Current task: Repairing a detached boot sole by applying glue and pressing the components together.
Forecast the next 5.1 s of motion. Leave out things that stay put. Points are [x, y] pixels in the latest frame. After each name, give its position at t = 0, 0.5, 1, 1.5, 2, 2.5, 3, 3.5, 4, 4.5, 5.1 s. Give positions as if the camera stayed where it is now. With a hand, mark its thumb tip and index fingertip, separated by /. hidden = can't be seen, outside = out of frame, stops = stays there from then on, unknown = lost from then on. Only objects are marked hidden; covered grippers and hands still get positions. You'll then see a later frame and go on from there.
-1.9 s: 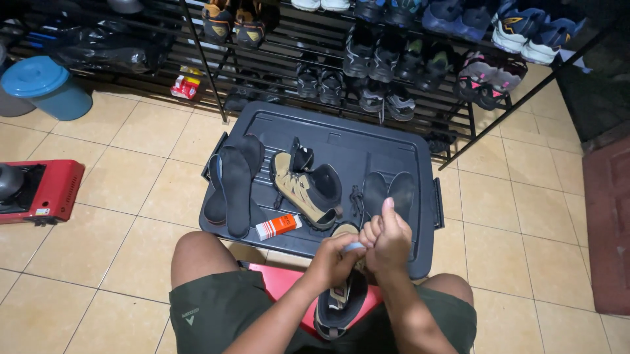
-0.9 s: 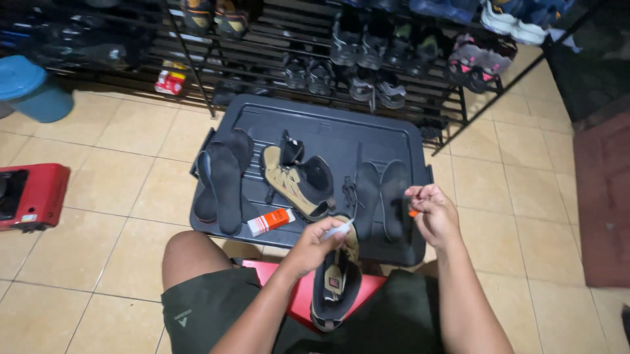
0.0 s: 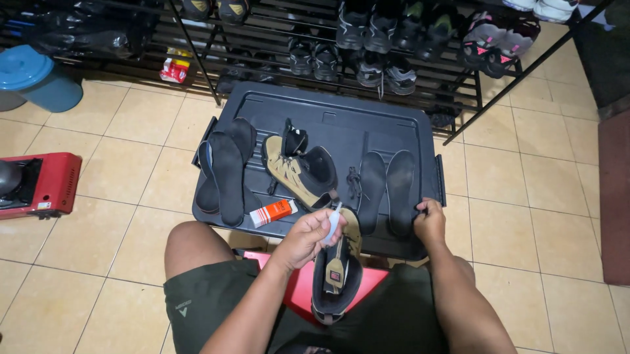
tan and black hiking boot: [337, 270] [337, 270] [337, 270] [337, 270] [336, 268] [328, 285] [319, 293] [321, 294] [324, 285] [323, 293] [325, 307]
small white glue bottle: [333, 223] [331, 214] [335, 213] [345, 219] [375, 221] [367, 232] [377, 232] [371, 228] [372, 227] [373, 233] [363, 237]
left hand: [330, 218]/[344, 221] [337, 220]/[343, 216] [342, 219]/[346, 212] [356, 239]/[339, 189] [339, 238]/[325, 212] [330, 227]/[335, 217] [324, 225]/[328, 239] [324, 219]/[325, 232] [322, 209]/[324, 219] [327, 213]/[323, 231] [336, 227]/[331, 241]
right hand: [425, 214]/[421, 209] [423, 210]/[424, 204] [419, 206]/[425, 194] [348, 218]/[345, 209] [374, 216]/[370, 212] [367, 230]/[359, 222] [381, 240]/[365, 223] [372, 236]/[366, 215] [374, 234]/[376, 217] [376, 240]/[372, 226] [369, 240]/[360, 231]

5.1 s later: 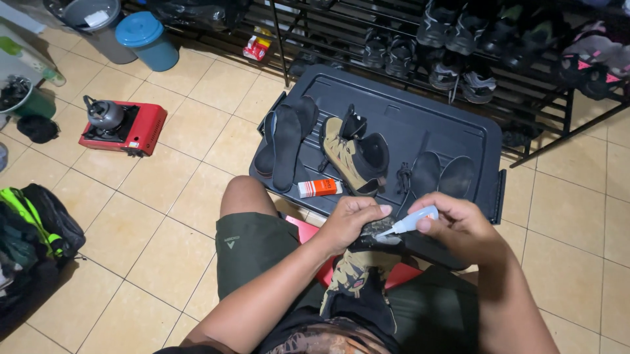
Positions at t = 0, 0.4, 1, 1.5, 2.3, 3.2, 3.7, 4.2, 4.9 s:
tan and black hiking boot: [360, 277] [362, 281] [363, 285] [365, 281] [363, 278] [365, 275] [367, 263] [363, 257] [361, 258]
small white glue bottle: [413, 220] [413, 221] [416, 228] [417, 226] [430, 228] [437, 222] [436, 219] [425, 217] [413, 212]
left hand: [387, 206]/[380, 218] [392, 212]/[385, 223] [401, 219]/[392, 235] [396, 213]/[389, 225] [387, 209]/[380, 220] [386, 212]/[384, 216] [389, 229]/[394, 209] [382, 215]/[385, 196] [382, 215]/[379, 198]
right hand: [419, 224]/[411, 214] [416, 223]/[407, 220] [420, 234]/[408, 226] [418, 225]/[406, 223] [433, 228]/[420, 226] [443, 226]/[435, 217] [444, 218]/[435, 213] [433, 216]/[425, 211] [418, 211]/[415, 206]

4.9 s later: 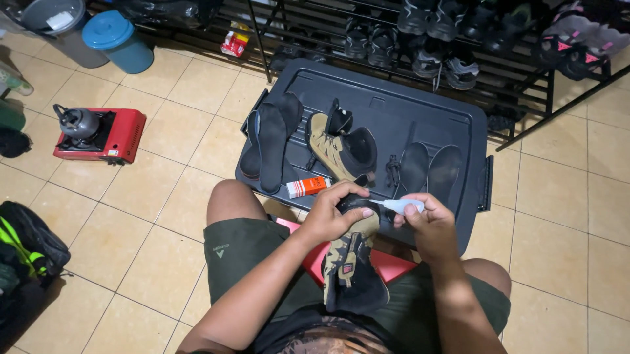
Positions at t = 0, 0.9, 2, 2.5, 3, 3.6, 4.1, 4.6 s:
small white glue bottle: [403, 206] [397, 208] [399, 209] [399, 209] [403, 211] [405, 211] [415, 212] [412, 212]
left hand: [372, 212]/[367, 195] [371, 212]/[363, 194] [368, 211]/[361, 195] [368, 212]/[361, 195] [361, 214]/[353, 197] [369, 214]/[363, 198] [370, 217]/[367, 192] [378, 217]/[377, 195]
right hand: [408, 205]/[404, 199] [396, 210]/[398, 202] [399, 210]/[402, 203] [399, 211]/[401, 204] [402, 213]/[405, 206] [404, 213]/[406, 207] [417, 211]/[416, 206] [412, 210]/[414, 203]

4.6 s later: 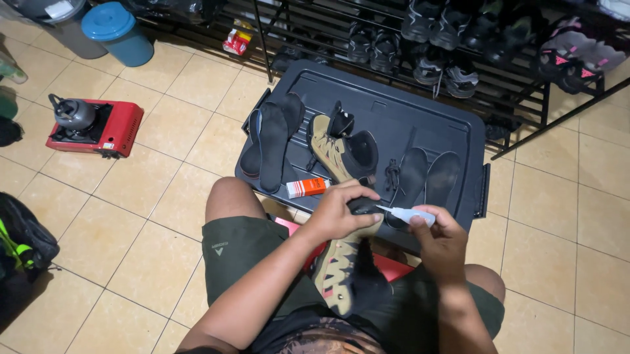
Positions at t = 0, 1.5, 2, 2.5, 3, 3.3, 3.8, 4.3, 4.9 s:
small white glue bottle: [412, 216] [413, 217] [408, 218] [414, 219] [409, 218] [409, 217] [431, 214] [424, 214] [410, 223]
left hand: [379, 220]/[378, 199] [379, 220]/[378, 199] [380, 220]/[378, 200] [378, 220]/[376, 199] [377, 219]/[376, 200] [377, 219]/[375, 200] [371, 215]/[368, 194] [366, 217]/[368, 196] [352, 218]/[357, 197]
right hand: [413, 215]/[414, 208] [413, 218]/[415, 212] [405, 219]/[408, 213] [413, 218]/[416, 214] [408, 218]/[411, 212] [406, 218]/[409, 212] [435, 214]/[433, 208] [431, 215]/[428, 209] [413, 224]/[416, 216]

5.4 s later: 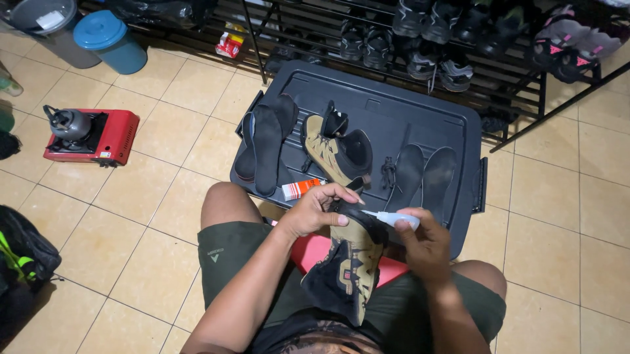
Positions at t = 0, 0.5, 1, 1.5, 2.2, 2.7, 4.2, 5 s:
small white glue bottle: [397, 219] [404, 220] [401, 224] [399, 226] [405, 236] [409, 243] [408, 238] [412, 249]
right hand: [398, 222]/[400, 215] [405, 222]/[405, 214] [401, 226]/[402, 220] [399, 228]/[398, 223] [405, 241]/[404, 232] [408, 249]/[409, 238] [409, 244]/[410, 235] [412, 254]/[414, 244]

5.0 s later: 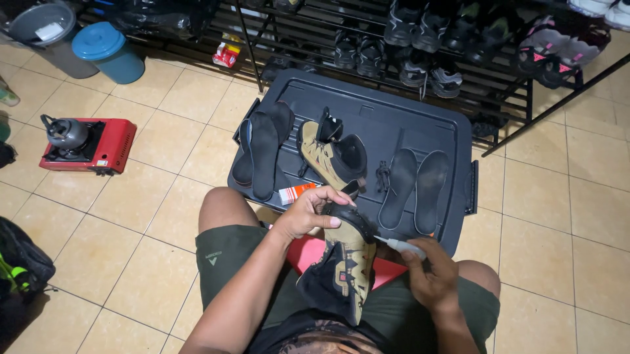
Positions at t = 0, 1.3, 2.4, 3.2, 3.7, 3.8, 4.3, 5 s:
small white glue bottle: [405, 248] [427, 239] [422, 229] [414, 218] [404, 221] [401, 221] [394, 223] [385, 225]
left hand: [340, 223]/[343, 206] [354, 220]/[350, 201] [344, 216]/[349, 201] [358, 229]/[348, 206] [367, 227]/[350, 208] [368, 228]/[351, 208] [374, 232]/[352, 209] [373, 232]/[351, 208]
right hand: [405, 253]/[407, 243] [435, 242]/[428, 236] [431, 232]/[422, 224] [422, 217]/[419, 209] [405, 220]/[406, 212] [402, 222]/[405, 212] [392, 223]/[392, 217] [382, 225]/[383, 222]

